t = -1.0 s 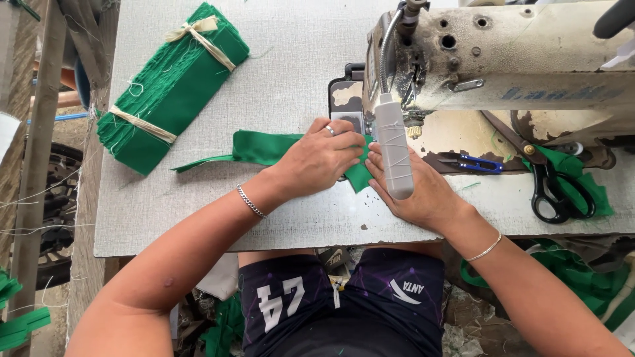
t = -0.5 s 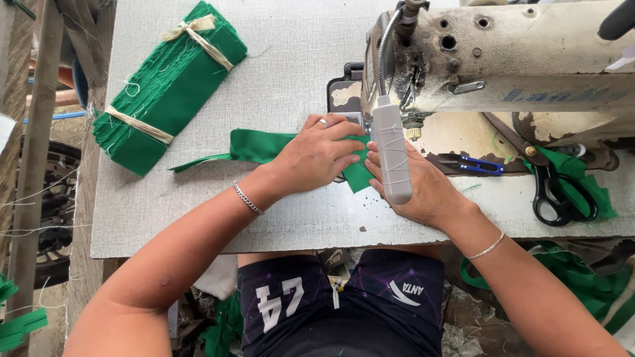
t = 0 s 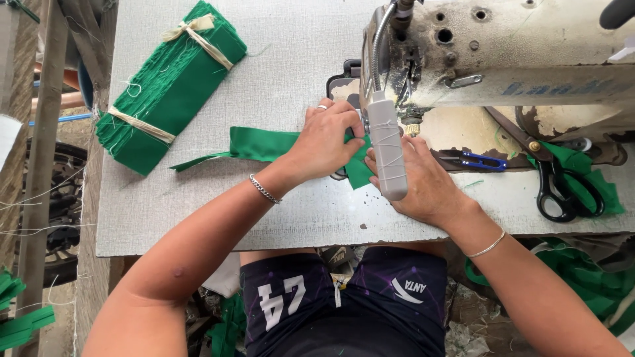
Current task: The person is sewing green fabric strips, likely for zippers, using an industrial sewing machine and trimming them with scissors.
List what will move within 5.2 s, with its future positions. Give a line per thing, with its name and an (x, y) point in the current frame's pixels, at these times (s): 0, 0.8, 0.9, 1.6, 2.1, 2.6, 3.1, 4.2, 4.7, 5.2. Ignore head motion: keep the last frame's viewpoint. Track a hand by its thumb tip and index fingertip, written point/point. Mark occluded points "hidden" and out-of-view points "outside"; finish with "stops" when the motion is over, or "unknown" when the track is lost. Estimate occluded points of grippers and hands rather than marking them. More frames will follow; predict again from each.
green fabric strip: (273, 145) (274, 148) (274, 147) (276, 141) (274, 140) (272, 138) (272, 130) (269, 122) (269, 120) (273, 118)
left hand: (359, 146)/(357, 138) (358, 139)/(356, 129) (356, 136)/(355, 125) (356, 128)/(353, 110) (357, 159)/(357, 150) (359, 164)/(359, 148) (359, 160)/(359, 139) (356, 150)/(357, 130) (358, 148)/(358, 127) (362, 147)/(363, 126)
right hand: (369, 180)/(366, 160) (372, 177)/(370, 168) (370, 176)/(368, 163) (368, 167)/(376, 167) (372, 171)/(367, 151) (373, 170)/(365, 151) (374, 170)/(366, 146) (503, 118)/(504, 103) unknown

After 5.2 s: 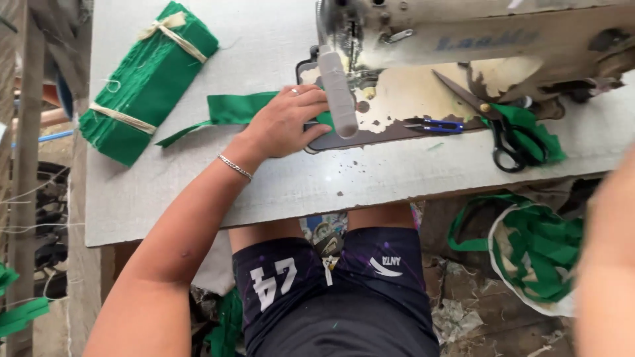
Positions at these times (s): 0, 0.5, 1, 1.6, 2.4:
green fabric strip: (248, 108) (253, 146) (301, 173) (353, 179) (349, 182)
left hand: (333, 129)/(332, 109) (289, 144)/(296, 147) (321, 195)/(317, 160) (348, 168)/(342, 139) (339, 178)/(338, 153)

